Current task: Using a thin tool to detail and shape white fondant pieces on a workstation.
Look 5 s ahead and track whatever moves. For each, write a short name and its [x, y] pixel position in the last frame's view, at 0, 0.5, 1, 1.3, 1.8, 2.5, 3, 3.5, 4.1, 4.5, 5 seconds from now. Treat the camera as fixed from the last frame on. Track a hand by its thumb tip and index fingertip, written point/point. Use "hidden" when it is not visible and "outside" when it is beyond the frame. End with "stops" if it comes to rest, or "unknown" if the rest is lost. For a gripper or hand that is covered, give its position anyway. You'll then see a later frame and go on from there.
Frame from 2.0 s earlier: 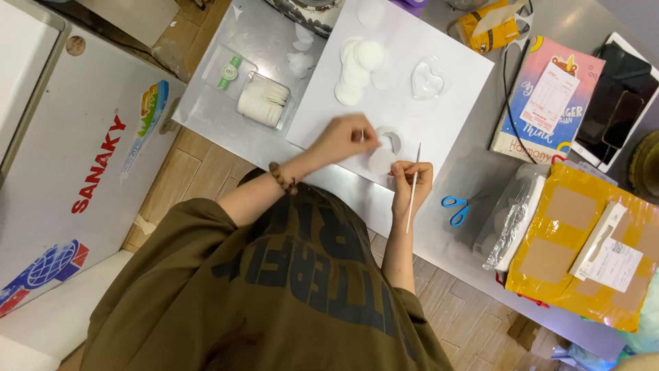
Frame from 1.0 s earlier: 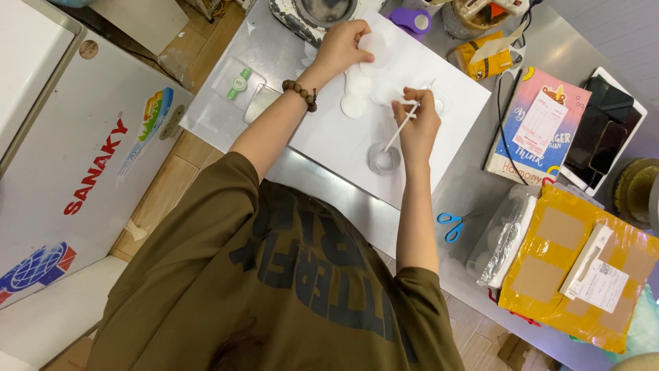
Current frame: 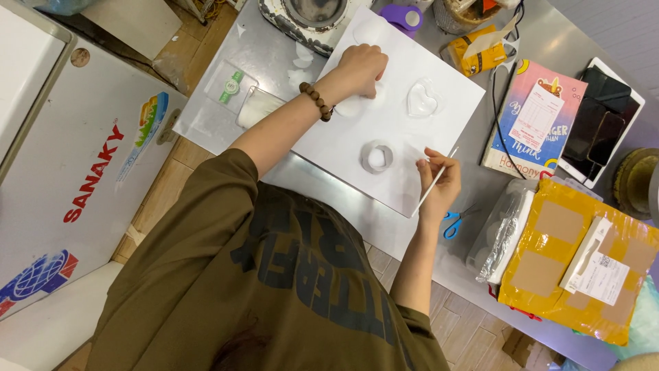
thin white paintbrush: [435, 181] [441, 198] [436, 201] [434, 199] [435, 199] [420, 198] [404, 194] [408, 192] stops
white fondant disc: [348, 106] [348, 106] [348, 106] [338, 99] [332, 105] [372, 155] [375, 168] stops
left hand: [364, 91]/[372, 81] [390, 52]/[392, 36] [348, 111]/[330, 93] [334, 101]/[325, 85] [330, 105]/[326, 95] [364, 149]/[364, 136] [364, 168]/[360, 158] [366, 168]/[363, 157] [372, 163]/[365, 154] stops
right hand: [419, 160]/[430, 162] [435, 168]/[440, 172] [429, 174]/[436, 179] [427, 175]/[431, 178] [427, 172]/[434, 177] [406, 173]/[416, 178] [388, 168]/[404, 178] [391, 166]/[406, 176] stops

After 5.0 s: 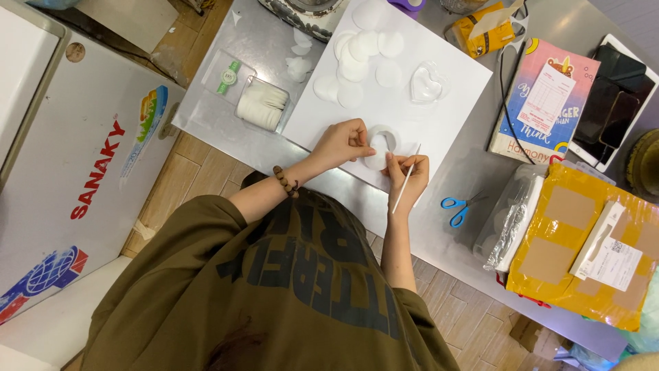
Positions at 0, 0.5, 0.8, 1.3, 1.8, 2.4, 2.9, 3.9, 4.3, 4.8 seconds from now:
thin white paintbrush: [407, 179] [405, 178] [405, 177] [406, 176] [404, 176] [398, 161] [398, 173] [399, 173] [408, 177] [401, 177]
gray ring mold: [382, 140] [382, 140] [382, 140] [382, 140] [382, 140] [382, 140] [376, 144] [370, 135] [370, 135] [364, 129]
white fondant disc: [376, 158] [373, 156] [372, 155] [373, 152] [374, 151] [378, 145] [373, 147] [369, 138] [369, 138] hidden
white fondant disc: [326, 88] [326, 88] [326, 88] [326, 88] [326, 88] [326, 88] [326, 88] [325, 84] [328, 94] [377, 156]
left hand: [369, 154]/[363, 146] [367, 152]/[363, 142] [367, 150]/[363, 139] [370, 144]/[363, 135] [376, 149]/[372, 146] [382, 144]/[371, 138] [369, 140]/[368, 142] [323, 90]/[317, 67] [326, 87]/[326, 79] [363, 144]/[362, 135]
right hand: [391, 153]/[406, 164] [389, 151]/[404, 162] [388, 151]/[403, 160] [390, 151]/[403, 160] [389, 151]/[402, 159] [404, 145]/[401, 151] [379, 155]/[388, 164] [387, 155]/[397, 160] [395, 156]/[406, 165] [385, 159]/[403, 168]

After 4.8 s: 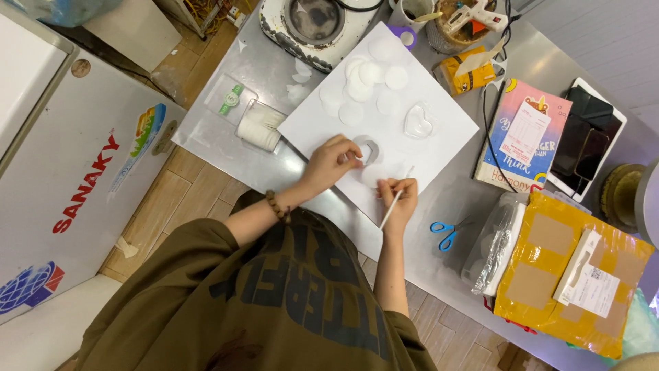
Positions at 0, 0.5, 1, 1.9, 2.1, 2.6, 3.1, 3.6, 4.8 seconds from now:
thin white paintbrush: [396, 198] [406, 198] [395, 189] [395, 185] [395, 185] [396, 182] [386, 172] [389, 174] [402, 197]
white fondant disc: [375, 176] [381, 173] [367, 167] [368, 167] [366, 166] [366, 165] [367, 160] [362, 158] [368, 147]
left hand: [362, 164]/[361, 156] [357, 145]/[358, 144] [363, 153]/[358, 124] [364, 162]/[366, 136] [363, 162]/[366, 136] [364, 162]/[367, 137] [369, 161]/[364, 156] [366, 158]/[358, 156] [368, 111]/[355, 98]
right hand: [381, 180]/[398, 189] [389, 177]/[404, 186] [375, 169]/[394, 177] [381, 163]/[398, 173] [380, 162]/[397, 172] [379, 161]/[397, 169] [366, 163]/[381, 170] [365, 160]/[382, 171] [387, 184]/[398, 191]

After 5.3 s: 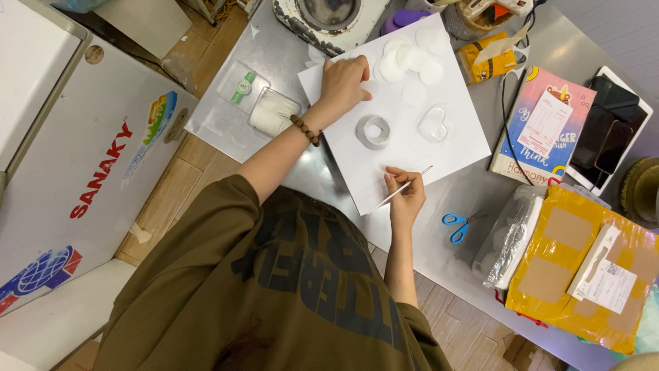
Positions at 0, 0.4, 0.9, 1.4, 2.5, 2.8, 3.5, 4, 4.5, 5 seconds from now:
thin white paintbrush: [404, 187] [406, 174] [411, 178] [395, 155] [378, 156] [378, 156] [387, 152] [397, 170] [408, 178] [406, 175]
gray ring mold: [373, 131] [370, 132] [365, 133] [364, 131] [361, 130] [360, 132] stops
white fondant disc: [368, 89] [384, 153] [385, 163] [359, 147] [355, 143] [354, 141] [356, 143] hidden hidden hidden
left hand: [368, 97]/[364, 81] [386, 145]/[384, 137] [361, 135]/[356, 132] [358, 131]/[363, 110] [363, 138]/[366, 114] [359, 141]/[357, 138] [363, 144]/[356, 139] [360, 147]/[356, 143] [362, 127]/[354, 118] [366, 55]/[350, 49]
right hand: [386, 175]/[398, 182] [393, 157]/[409, 164] [397, 161]/[416, 171] [369, 144]/[399, 149] [358, 145]/[369, 154] [361, 142]/[373, 153] [363, 145]/[380, 153] [383, 151]/[395, 162] [398, 159]/[407, 167] [394, 160]/[404, 165]

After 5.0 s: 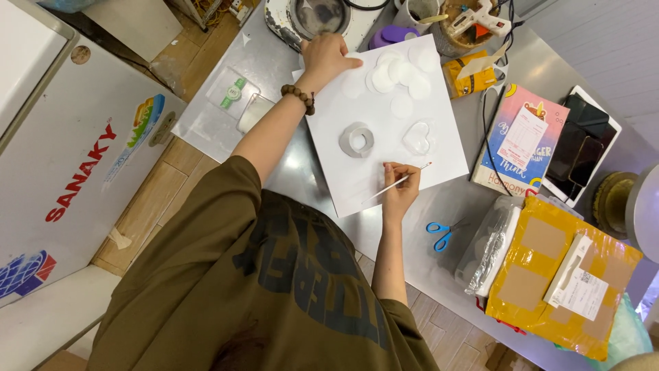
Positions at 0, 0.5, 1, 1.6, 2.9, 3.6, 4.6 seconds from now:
thin white paintbrush: [399, 181] [397, 181] [405, 187] [445, 155] [403, 149] [418, 166] [384, 176]
white fondant disc: [354, 82] [357, 77] [354, 85] [358, 122] [359, 125] [360, 123] [343, 159]
left hand: [361, 63]/[345, 57] [359, 63]/[353, 74] [344, 78]/[349, 91] [358, 128]/[354, 126] [360, 128]/[357, 128] [362, 131]/[361, 126] [341, 151]/[336, 135]
right hand: [387, 166]/[397, 171] [385, 164]/[395, 169] [406, 165]/[398, 158] [438, 134]/[426, 147] [379, 134]/[382, 139] [413, 143]/[403, 138] [364, 155]/[375, 157]

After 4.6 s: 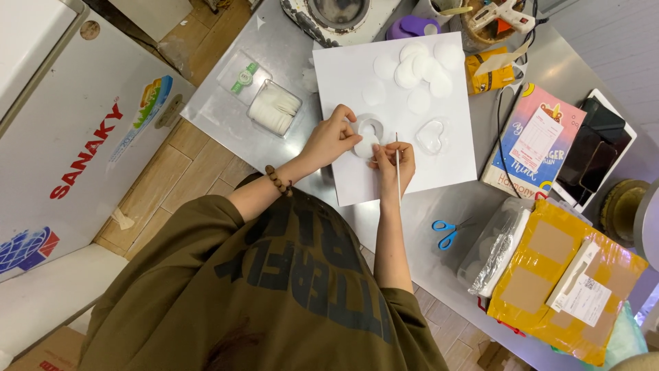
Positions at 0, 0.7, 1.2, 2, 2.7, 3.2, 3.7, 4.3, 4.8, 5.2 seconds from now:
thin white paintbrush: [397, 168] [397, 165] [397, 167] [388, 160] [410, 167] [434, 184] [431, 183] [406, 167] [405, 169] [394, 164]
white fondant disc: [385, 67] [385, 67] [385, 67] [385, 67] [385, 67] [385, 67] [363, 47] [384, 151] [375, 153] [364, 145]
left hand: [356, 140]/[352, 123] [355, 141]/[352, 123] [365, 143]/[363, 141] [366, 142]/[361, 136] [371, 143]/[366, 137] [383, 69]/[368, 49] [359, 52]/[352, 28] [377, 146]/[373, 135] [364, 135]/[367, 117] [363, 130]/[367, 105]
right hand: [378, 146]/[389, 148] [376, 143]/[389, 146] [375, 144]/[390, 147] [368, 146]/[380, 148] [397, 148]/[404, 154] [426, 165]/[425, 165] [425, 163]/[422, 162] [394, 145]/[405, 149] [384, 148]/[413, 152] [376, 140]/[402, 148]

